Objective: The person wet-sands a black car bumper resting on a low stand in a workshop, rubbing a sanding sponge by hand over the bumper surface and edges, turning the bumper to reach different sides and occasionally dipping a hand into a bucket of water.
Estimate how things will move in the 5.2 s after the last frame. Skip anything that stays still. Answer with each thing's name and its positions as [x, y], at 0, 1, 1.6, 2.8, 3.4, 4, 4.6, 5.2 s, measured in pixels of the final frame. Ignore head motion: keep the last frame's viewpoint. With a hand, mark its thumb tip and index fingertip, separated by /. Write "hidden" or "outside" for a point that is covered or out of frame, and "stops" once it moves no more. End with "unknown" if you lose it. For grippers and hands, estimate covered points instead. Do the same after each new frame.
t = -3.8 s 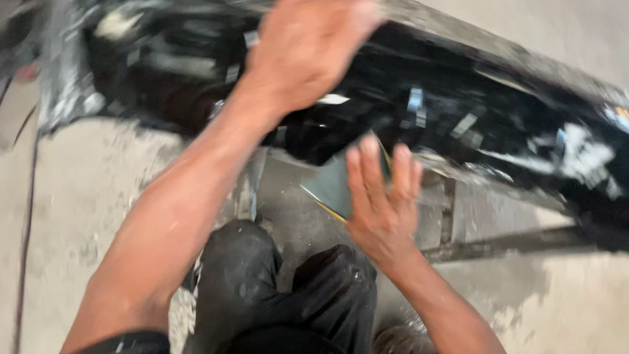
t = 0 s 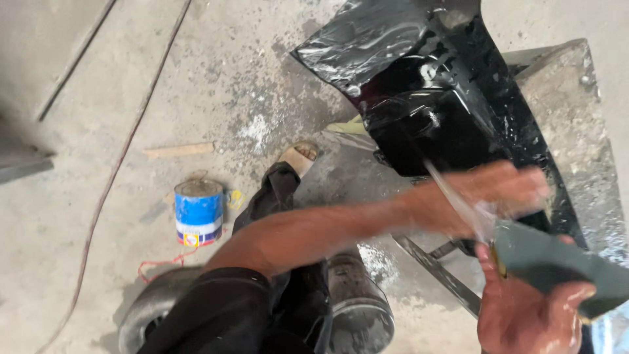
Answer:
grey and yellow sanding sponge: [555, 267] [521, 220] [567, 169] [461, 133] [421, 40] [388, 68] [346, 53] [394, 37]
black car bumper: [472, 148] [472, 148] [472, 148] [472, 148] [494, 109] [497, 108] [489, 104] [494, 112]
left hand: [494, 233]/[538, 203] [456, 152]/[444, 86] [460, 133]/[440, 95] [441, 165]/[439, 90] [413, 70]/[405, 14] [371, 91]/[352, 37] [356, 84]/[322, 45] [388, 85]/[381, 21]
right hand: [582, 296]/[552, 253] [517, 217]/[511, 194] [547, 175]/[549, 148] [468, 147]/[457, 145] [461, 101]/[513, 41] [468, 103]/[520, 42] [468, 98]/[522, 36] [465, 107]/[520, 45]

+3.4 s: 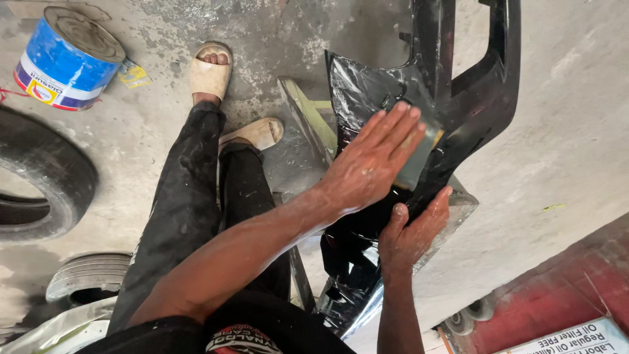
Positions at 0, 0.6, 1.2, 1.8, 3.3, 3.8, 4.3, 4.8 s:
grey and yellow sanding sponge: [413, 148] [380, 147] [361, 92] [400, 121] [406, 189] [440, 163] [388, 200] [375, 144]
black car bumper: [403, 182] [402, 180] [397, 174] [400, 178] [398, 183] [400, 180] [405, 165] [406, 172]
left hand: [391, 157]/[420, 124] [356, 144]/[378, 101] [348, 119]/[350, 68] [368, 144]/[403, 103] [390, 181]/[422, 154] [414, 168]/[434, 131] [363, 192]/[388, 167] [376, 179]/[366, 130]

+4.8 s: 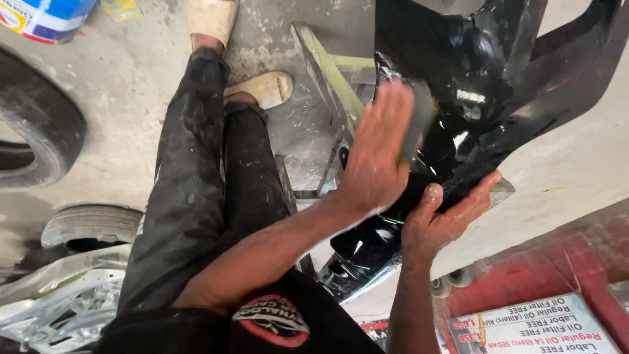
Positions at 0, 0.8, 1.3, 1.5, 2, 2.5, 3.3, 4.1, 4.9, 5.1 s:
grey and yellow sanding sponge: [415, 120] [435, 128] [429, 115] [428, 114] [438, 70] [463, 59] [523, 75] [456, 60] [412, 24] [403, 54]
black car bumper: [437, 152] [438, 155] [436, 154] [433, 153] [432, 155] [425, 158] [428, 151] [421, 154] [420, 152] [420, 148]
left hand: [409, 161]/[408, 102] [409, 144]/[425, 94] [419, 134]/[416, 79] [397, 128]/[408, 71] [415, 101]/[445, 40] [430, 88]/[460, 32] [495, 78]/[515, 6] [424, 84]/[471, 27] [399, 58]/[409, 11] [404, 47]/[406, 2]
right hand: [435, 182]/[495, 177] [435, 184]/[496, 175] [431, 182]/[495, 175] [431, 184]/[493, 178] [430, 183]/[493, 174] [426, 182]/[488, 174] [423, 180]/[487, 172] [425, 179]/[489, 171] stops

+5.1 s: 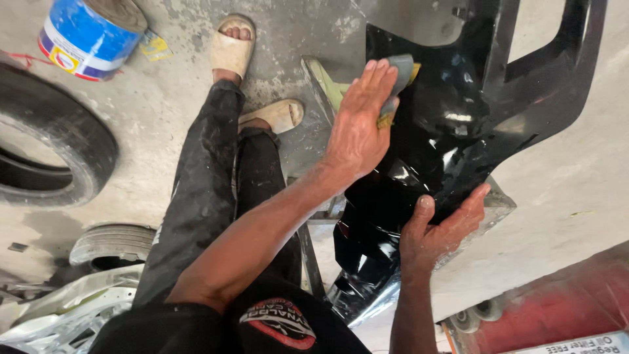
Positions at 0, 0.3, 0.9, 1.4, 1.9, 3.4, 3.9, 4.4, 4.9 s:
grey and yellow sanding sponge: [396, 84] [391, 61] [399, 43] [405, 144] [362, 148] [394, 198] [389, 201] [395, 224] [396, 236]
left hand: [396, 78]/[395, 41] [391, 67]/[391, 34] [402, 61]/[398, 25] [414, 147]/[390, 104] [353, 160]/[357, 134] [359, 208]/[399, 187] [364, 194]/[407, 193] [368, 215]/[419, 216] [378, 231]/[408, 215]
right hand: [425, 195]/[485, 187] [425, 196]/[484, 187] [426, 195]/[487, 187] [427, 196]/[488, 188] [428, 195]/[487, 186] [431, 201]/[489, 196] [434, 205]/[486, 196] [456, 230]/[487, 201] [457, 238]/[484, 205]

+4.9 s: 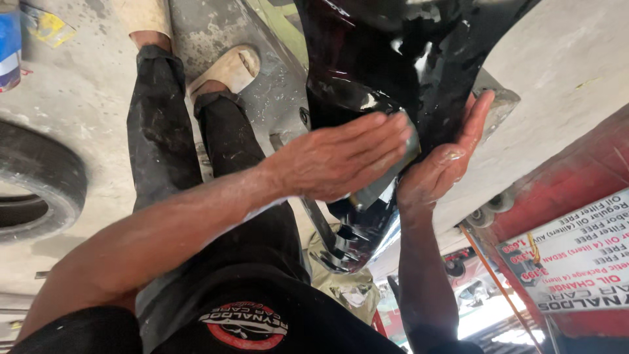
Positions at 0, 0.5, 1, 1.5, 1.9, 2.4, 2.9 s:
grey and yellow sanding sponge: [385, 169] [385, 170] [365, 147] [363, 154] [353, 157] [337, 115] [345, 116]
black car bumper: [393, 93] [388, 104] [393, 103] [397, 105] [392, 108] [391, 109] [395, 113]
left hand: [364, 169]/[394, 141] [378, 170]/[413, 142] [333, 145]/[354, 123] [339, 140]/[382, 127] [363, 142]/[405, 117] [338, 142]/[317, 104] [339, 135]/[345, 87]
right hand: [456, 154]/[483, 102] [461, 151]/[488, 97] [470, 143]/[497, 91] [465, 144]/[492, 95] [462, 148]/[492, 97] [469, 139]/[495, 91] [461, 140]/[492, 89]

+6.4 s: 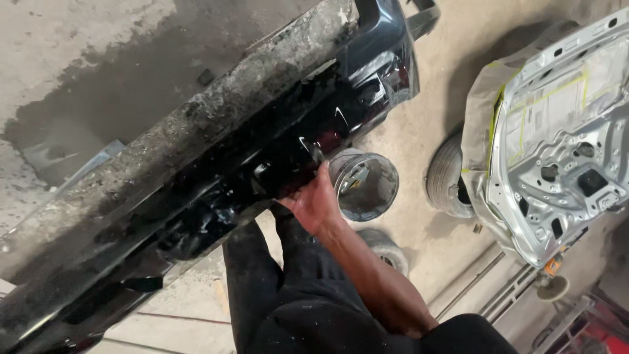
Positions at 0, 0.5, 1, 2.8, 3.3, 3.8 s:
grey and yellow sanding sponge: hidden outside [43, 243] hidden hidden [376, 166]
black car bumper: [221, 192] [222, 185] [246, 165] stops
right hand: [327, 152]/[290, 147] [318, 144]/[288, 180] [294, 230]/[297, 202] [353, 166]/[352, 166] [363, 166]/[364, 159] [375, 168]/[370, 154]

